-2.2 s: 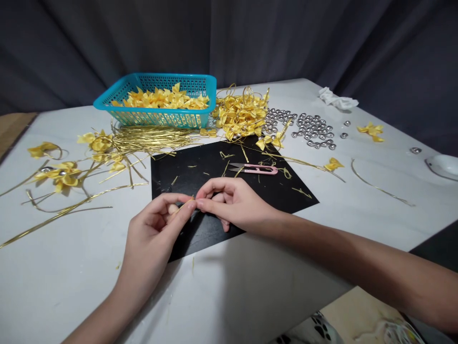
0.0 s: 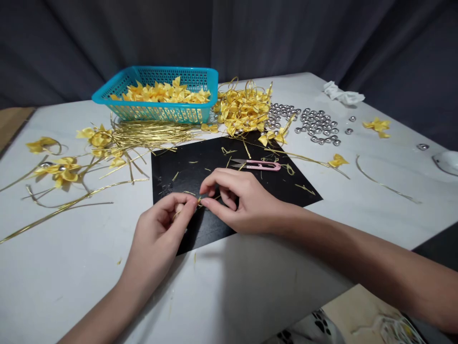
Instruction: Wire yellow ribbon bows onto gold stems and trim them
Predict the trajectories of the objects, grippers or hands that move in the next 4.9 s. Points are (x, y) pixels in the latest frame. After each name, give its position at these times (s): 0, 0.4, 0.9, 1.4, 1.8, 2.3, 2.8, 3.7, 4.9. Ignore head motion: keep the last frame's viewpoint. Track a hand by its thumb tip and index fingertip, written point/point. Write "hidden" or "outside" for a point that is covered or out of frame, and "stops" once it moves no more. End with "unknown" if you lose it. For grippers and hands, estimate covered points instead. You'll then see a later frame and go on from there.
left hand: (198, 199)/(197, 209) (199, 200)/(198, 210) (200, 202)/(199, 210) (203, 203)/(201, 213) (204, 204)/(201, 215) (202, 204)/(199, 213) (203, 204)/(201, 215) (201, 202)/(198, 215) (199, 207)/(194, 221)
right hand: (204, 200)/(205, 199) (203, 199)/(202, 205) (203, 196)/(204, 201) (202, 193)/(205, 202) (204, 200)/(206, 204) (205, 194)/(206, 206) (206, 199)/(206, 208) (213, 195)/(214, 203) (218, 190)/(219, 199)

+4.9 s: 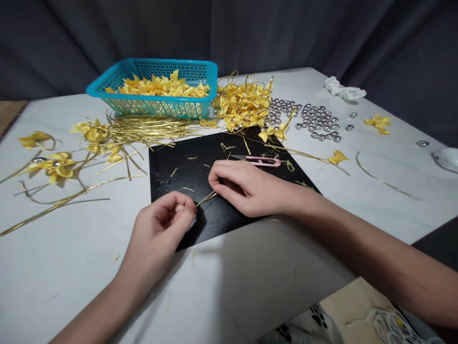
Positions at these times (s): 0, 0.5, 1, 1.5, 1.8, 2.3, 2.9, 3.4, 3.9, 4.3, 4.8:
gold wire stem: (205, 200) (209, 199) (211, 194) (177, 176) (182, 179) (184, 178) (184, 180) (187, 191) (191, 194) (201, 185) (208, 191)
long gold wire strand: hidden hidden (222, 190) (221, 187) (241, 167) stops
pink thread snips: (258, 161) (258, 161) (258, 161) (258, 161) (260, 136) (214, 194) (209, 200) (213, 189) (220, 176) (219, 172) (228, 174)
left hand: (197, 203)/(192, 217) (209, 205)/(205, 208) (207, 203)/(207, 214) (186, 185)/(192, 194) (183, 189)/(190, 202) (179, 183)/(185, 198) (181, 183)/(183, 202) (191, 188)/(188, 208) (197, 192)/(192, 214) (203, 195)/(207, 200) (203, 198)/(215, 208)
right hand: (216, 186)/(218, 195) (214, 191)/(217, 200) (232, 168)/(232, 170) (249, 152)/(250, 155) (259, 135)/(260, 144) (202, 177)/(233, 199) (199, 186)/(220, 209) (200, 179)/(219, 202) (197, 189)/(200, 184) (206, 165)/(219, 174) (237, 136)/(244, 144)

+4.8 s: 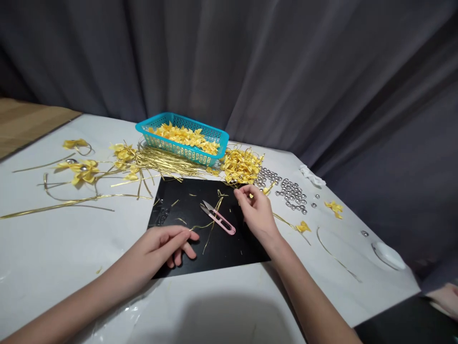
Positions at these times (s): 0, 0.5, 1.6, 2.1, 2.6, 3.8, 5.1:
gold wire stem: (200, 226) (192, 237) hidden (250, 182) (231, 207) (241, 200) (256, 192)
yellow ribbon bow: hidden hidden hidden (217, 173) (233, 226) (236, 235) (236, 239)
left hand: (196, 231)/(200, 243) (190, 242)/(193, 251) unknown
right hand: (232, 191)/(235, 198) (195, 235)/(189, 240) (283, 172)/(272, 171) (257, 183)/(254, 189) (232, 203)/(233, 208) (244, 199)/(246, 205) (259, 190)/(261, 198)

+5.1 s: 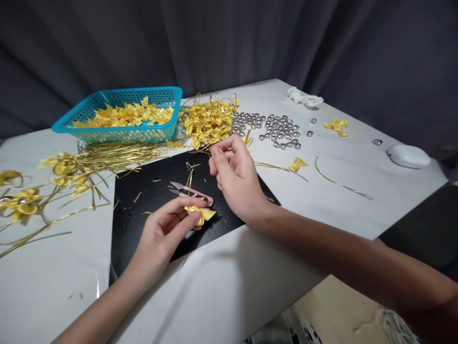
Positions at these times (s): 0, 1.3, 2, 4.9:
gold wire stem: (207, 149) (209, 207) (210, 208) (215, 235)
yellow ribbon bow: (201, 214) (203, 219) (204, 219) (208, 231)
left hand: (200, 210)/(206, 206) (208, 224)/(212, 207) (208, 226)/(213, 206) (205, 244)/(224, 232)
right hand: (210, 144)/(215, 154) (229, 210)/(215, 222) (229, 213)/(219, 224) (197, 222)/(202, 225)

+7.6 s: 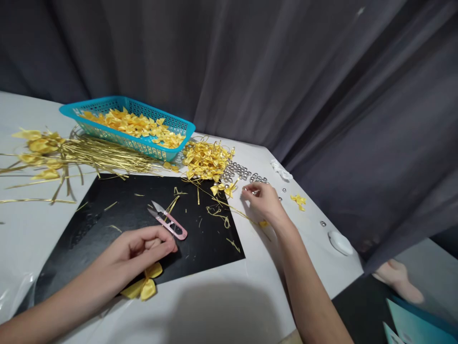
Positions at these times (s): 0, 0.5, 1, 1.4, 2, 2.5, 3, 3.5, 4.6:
gold wire stem: hidden (181, 240) (177, 242) (177, 242) (178, 243) (189, 232) (191, 235) (193, 229) (189, 226)
yellow ribbon bow: hidden (145, 289) (144, 290) (144, 290) (143, 288) (167, 242) (175, 243) (175, 239) (169, 233)
silver bead: (245, 190) (187, 230) (184, 231) (184, 233) (178, 244) (181, 236) (177, 250) (178, 246) (176, 235)
right hand: (244, 193)/(241, 194) (181, 236)/(185, 229) (177, 243)/(184, 229) (176, 245)/(182, 227) (179, 233)/(178, 237) (212, 207)/(216, 215) (212, 200)/(214, 206) (207, 204)/(205, 202) (204, 213)/(194, 208)

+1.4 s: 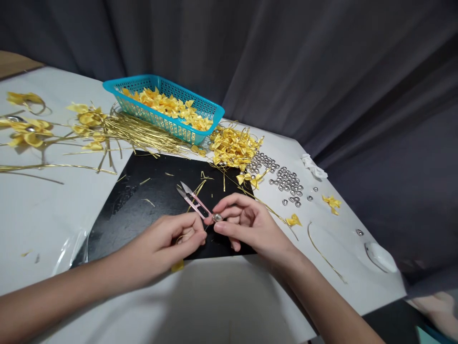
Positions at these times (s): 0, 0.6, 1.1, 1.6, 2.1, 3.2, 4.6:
gold wire stem: (208, 226) (211, 227) (224, 218) (225, 221) (228, 215) (223, 211) (225, 228)
yellow ribbon bow: (177, 265) (177, 262) (198, 224) (206, 226) (206, 222) (201, 216) (205, 225)
silver bead: (218, 218) (211, 228) (212, 221) (207, 233) (209, 229) (207, 218) (206, 231)
left hand: (207, 230)/(191, 249) (210, 228)/(203, 244) (208, 232)/(214, 231) (206, 222)/(214, 205) (207, 226)/(206, 223) (205, 217)/(204, 204) (208, 221)/(204, 221)
right hand: (211, 229)/(214, 212) (214, 216)/(212, 221) (258, 194)/(258, 204) (256, 187)/(254, 194) (249, 190)/(245, 189) (243, 201)/(234, 193) (234, 216)/(215, 210)

